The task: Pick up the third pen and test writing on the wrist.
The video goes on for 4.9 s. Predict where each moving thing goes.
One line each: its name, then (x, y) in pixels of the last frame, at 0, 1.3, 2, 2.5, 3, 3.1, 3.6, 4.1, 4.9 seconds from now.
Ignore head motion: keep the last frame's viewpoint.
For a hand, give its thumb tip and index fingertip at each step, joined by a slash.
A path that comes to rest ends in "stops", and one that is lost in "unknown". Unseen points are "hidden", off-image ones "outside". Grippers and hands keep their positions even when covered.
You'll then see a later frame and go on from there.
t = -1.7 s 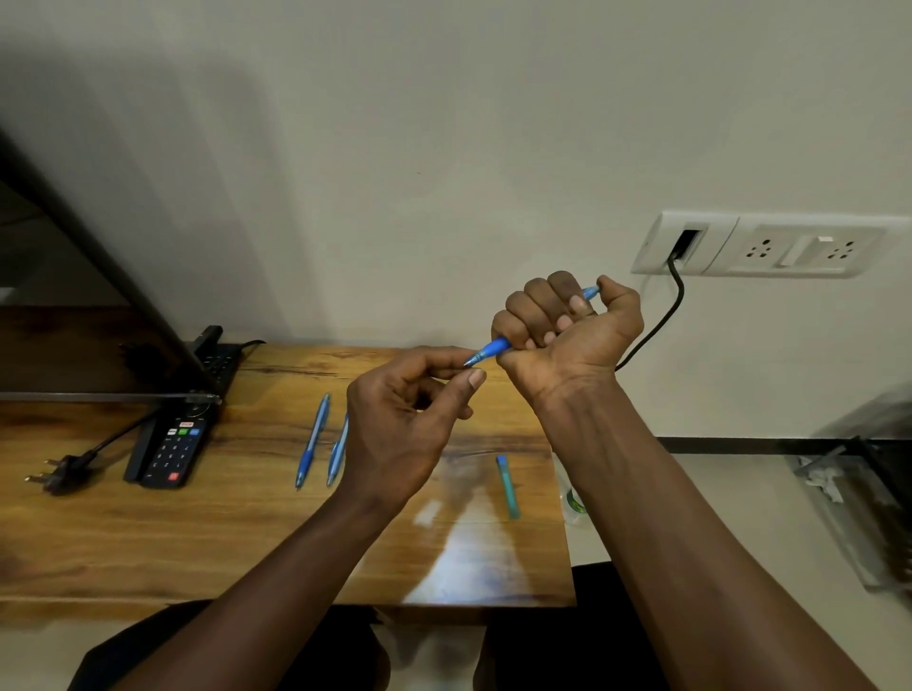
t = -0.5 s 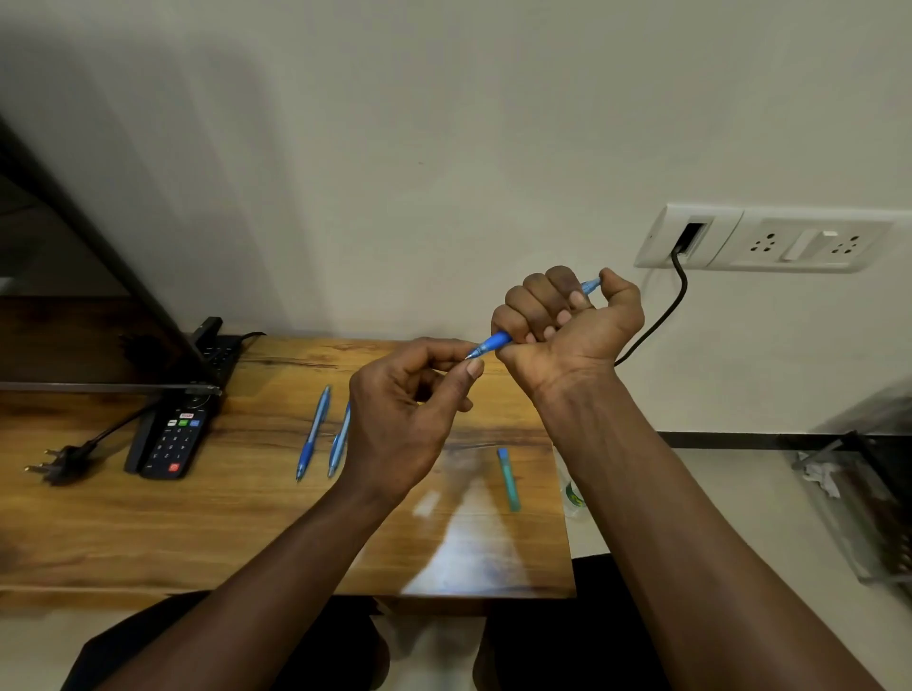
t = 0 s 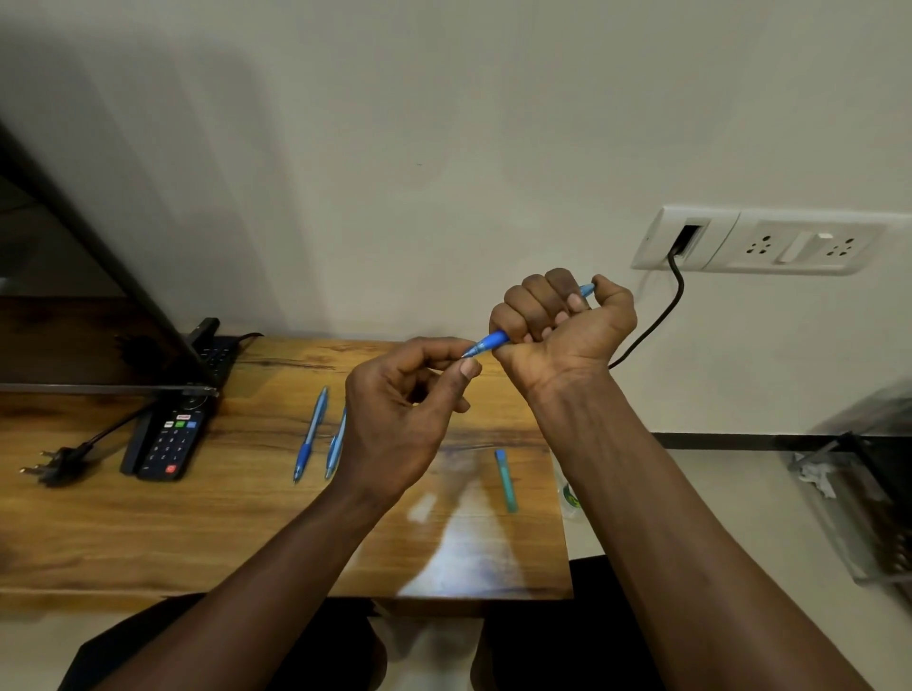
blue click pen: (529, 321) (531, 320) (527, 320) (526, 318) (528, 318) (526, 319) (527, 321) (514, 324) (508, 326)
left hand: (467, 364)/(469, 344) (463, 372)/(475, 354) (463, 375)/(476, 354) (461, 377)/(474, 353) (461, 382)/(473, 351) (461, 379)/(471, 348) (461, 382)/(472, 353) (455, 366)/(455, 350) (449, 365)/(445, 350)
right hand: (584, 278)/(572, 311) (582, 278)/(572, 309) (580, 271)/(567, 307) (581, 269)/(570, 306) (584, 272)/(568, 307) (583, 274)/(570, 309) (585, 276)/(564, 309) (571, 286)/(551, 315) (567, 290)/(548, 316)

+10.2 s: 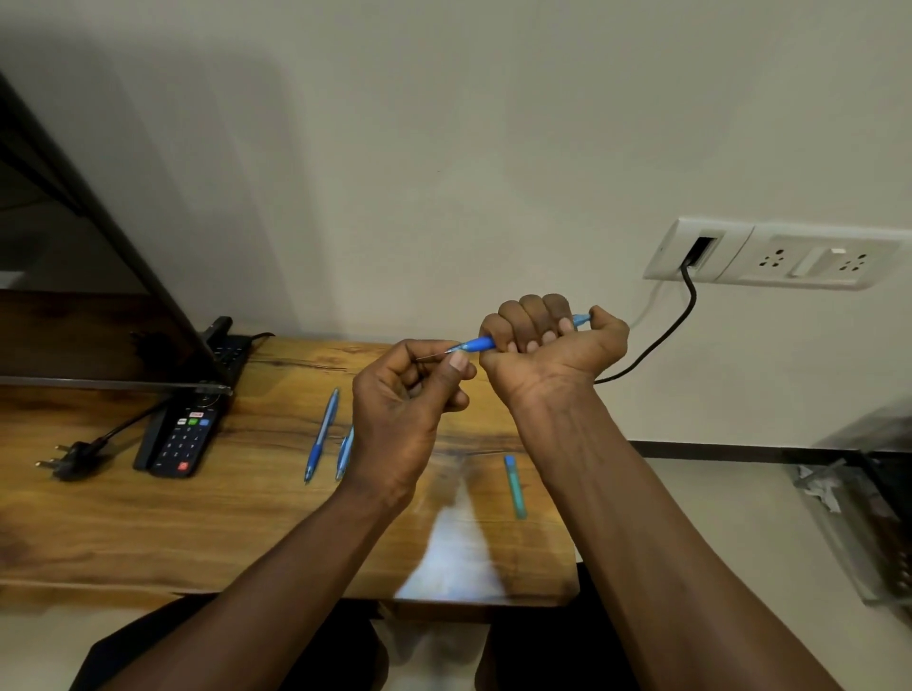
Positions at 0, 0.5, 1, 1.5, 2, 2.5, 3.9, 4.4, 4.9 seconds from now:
blue click pen: (520, 333) (522, 325) (525, 326) (520, 325) (517, 326) (518, 327) (503, 320) (405, 355) (390, 407)
left hand: (458, 359)/(459, 351) (412, 346)/(472, 345) (423, 353)/(473, 351) (431, 355)/(471, 352) (464, 360)/(471, 355) (460, 366)/(467, 360) (418, 358)/(457, 363) (356, 400)/(357, 413) (358, 460)/(348, 459)
right hand: (580, 304)/(560, 328) (579, 296)/(565, 323) (577, 299)/(569, 327) (574, 295)/(563, 321) (570, 290)/(558, 322) (580, 281)/(554, 321) (564, 283)/(532, 298) (407, 345)/(404, 344) (388, 395)/(389, 400)

